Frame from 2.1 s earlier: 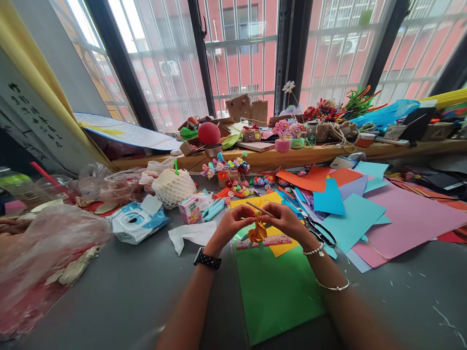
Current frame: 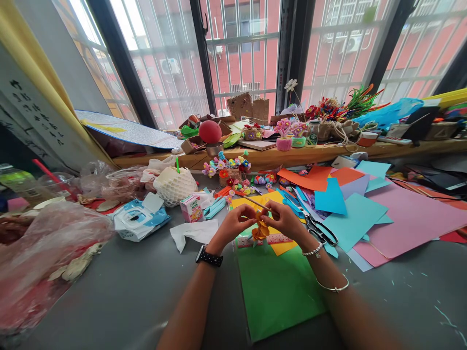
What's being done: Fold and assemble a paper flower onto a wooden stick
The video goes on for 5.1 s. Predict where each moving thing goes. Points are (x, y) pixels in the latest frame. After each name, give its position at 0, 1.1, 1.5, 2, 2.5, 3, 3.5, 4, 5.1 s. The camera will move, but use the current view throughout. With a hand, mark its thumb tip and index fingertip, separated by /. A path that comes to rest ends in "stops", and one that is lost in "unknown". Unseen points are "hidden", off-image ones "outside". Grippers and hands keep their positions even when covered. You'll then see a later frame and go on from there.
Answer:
orange paper flower with light blue leaves: (260, 231) (260, 233) (259, 232) (260, 232) (260, 232) (260, 230) (259, 224) (259, 216) (260, 217)
thin wooden stick: (259, 204) (254, 208) (253, 210) (254, 213) (255, 213) (255, 212) (258, 208) (267, 197) (261, 203)
left hand: (260, 221)/(256, 217) (257, 218)/(255, 218) (258, 218)/(256, 218) (261, 222)/(255, 220) (259, 221)/(253, 219) (257, 220)/(254, 220) (259, 215)/(255, 206) (263, 224)/(261, 210) (267, 223)/(262, 212)
right hand: (261, 218)/(264, 218) (260, 218)/(265, 219) (261, 217)/(265, 220) (261, 219)/(265, 220) (262, 216)/(266, 219) (262, 217)/(264, 219) (264, 211)/(266, 214) (266, 206)/(264, 201) (266, 209)/(263, 207)

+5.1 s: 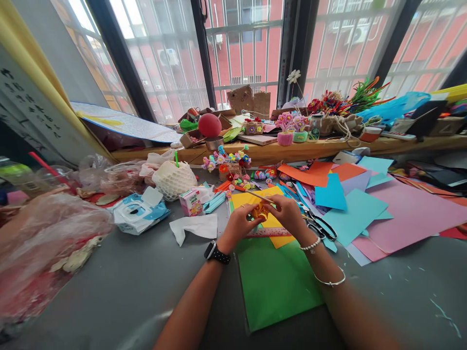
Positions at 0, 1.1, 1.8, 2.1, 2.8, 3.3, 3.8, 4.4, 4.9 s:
orange paper flower with light blue leaves: (260, 212) (259, 206) (262, 209) (261, 208) (255, 220) stops
thin wooden stick: (260, 197) (263, 194) (268, 190) (267, 195) (252, 209) (251, 213) (248, 223) stops
left hand: (266, 218)/(262, 206) (265, 217)/(257, 198) (262, 210)/(253, 204) (262, 208)/(254, 201) (256, 206)/(259, 203) (255, 202)/(256, 206) (253, 202)/(253, 207) (253, 202)/(252, 208) (255, 205)/(256, 210)
right hand: (266, 203)/(263, 201) (270, 200)/(267, 200) (269, 198)/(266, 197) (270, 197)/(266, 196) (258, 209)/(255, 210) (259, 210)/(254, 210) (258, 214)/(253, 214) (257, 217)/(253, 217) (257, 216)/(249, 217)

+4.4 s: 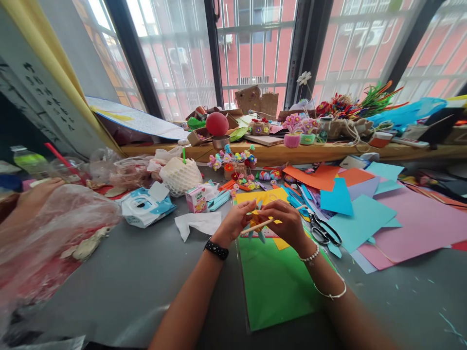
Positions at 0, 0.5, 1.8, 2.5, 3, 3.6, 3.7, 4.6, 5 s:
orange paper flower with light blue leaves: (258, 219) (258, 219) (264, 210) (263, 210) (263, 209) (265, 217) (263, 215) (260, 205) (260, 209)
thin wooden stick: (256, 227) (254, 225) (276, 199) (276, 200) (281, 197) (279, 195) (278, 195) (271, 201) (280, 203)
left hand: (259, 202)/(257, 207) (260, 205)/(261, 210) (264, 214)/(266, 199) (262, 211)/(263, 199) (261, 208)/(262, 198) (261, 213)/(263, 207) (256, 205)/(261, 204) (264, 217)/(261, 194) (266, 225)/(265, 199)
right hand: (261, 217)/(258, 217) (261, 216)/(254, 216) (271, 202)/(267, 202) (271, 203)/(266, 203) (274, 201)/(269, 197) (271, 210)/(270, 209) (272, 207)/(271, 207) (265, 210)/(265, 206) (264, 213)/(267, 213)

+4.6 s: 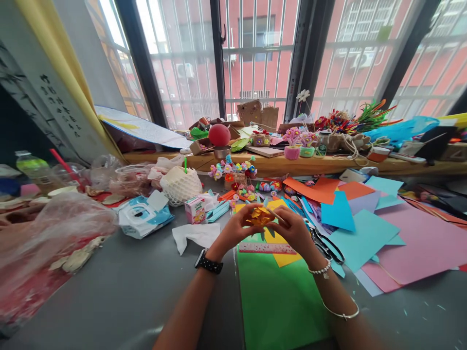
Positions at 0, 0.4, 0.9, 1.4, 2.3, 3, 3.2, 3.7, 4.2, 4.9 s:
thin wooden stick: (272, 214) (281, 216) (285, 214) (281, 214) (274, 216) (279, 213) (277, 213) (278, 211) (272, 220) (272, 222)
left hand: (264, 231)/(262, 206) (266, 239)/(266, 212) (264, 240)/(268, 213) (265, 237)/(267, 217) (269, 237)/(267, 221) (267, 237)/(258, 215) (267, 238)/(258, 216) (266, 230)/(256, 211) (266, 231)/(260, 210) (264, 228)/(260, 209)
right hand: (266, 223)/(266, 218) (265, 226)/(268, 226) (266, 227)/(268, 228) (266, 227)/(268, 228) (266, 230)/(267, 230) (266, 220)/(266, 222) (266, 220)/(265, 223) (266, 218)/(268, 214) (266, 225)/(264, 218) (264, 223)/(263, 219)

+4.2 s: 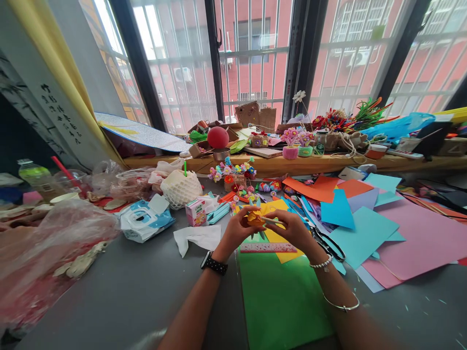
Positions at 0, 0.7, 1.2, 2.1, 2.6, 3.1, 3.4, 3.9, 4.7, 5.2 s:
thin wooden stick: (271, 221) (272, 222) (271, 220) (265, 232) (268, 226) (277, 212) (278, 215) (275, 214) (273, 212) (273, 211)
left hand: (266, 231)/(260, 211) (265, 228)/(260, 210) (266, 232)/(262, 204) (267, 232)/(264, 209) (265, 229)/(262, 209) (266, 227)/(252, 198) (267, 227)/(250, 199) (266, 226)/(255, 200) (268, 226)/(256, 198) (269, 229)/(260, 211)

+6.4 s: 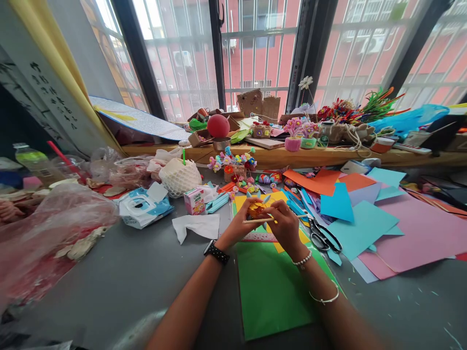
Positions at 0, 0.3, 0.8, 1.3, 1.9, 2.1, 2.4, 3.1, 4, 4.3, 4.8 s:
thin wooden stick: (259, 221) (259, 221) (260, 218) (263, 203) (256, 221) (254, 219) (254, 220) (297, 217) (300, 219) (301, 220) (308, 228)
left hand: (268, 221)/(262, 203) (267, 223)/(262, 204) (265, 220)/(258, 204) (266, 220)/(260, 206) (266, 222)/(264, 200) (267, 224)/(265, 203) (266, 228)/(265, 206) (260, 215)/(258, 212) (256, 218)/(257, 219) (256, 217)/(257, 218) (259, 216)/(260, 216)
right hand: (264, 213)/(261, 215) (264, 212)/(261, 215) (263, 212)/(265, 211) (279, 206)/(270, 211) (268, 220)/(265, 215) (264, 221)/(262, 220) (263, 220)/(264, 221) (262, 216)/(262, 217) (260, 218)/(261, 220) (260, 218)/(261, 219) (260, 214)/(268, 221)

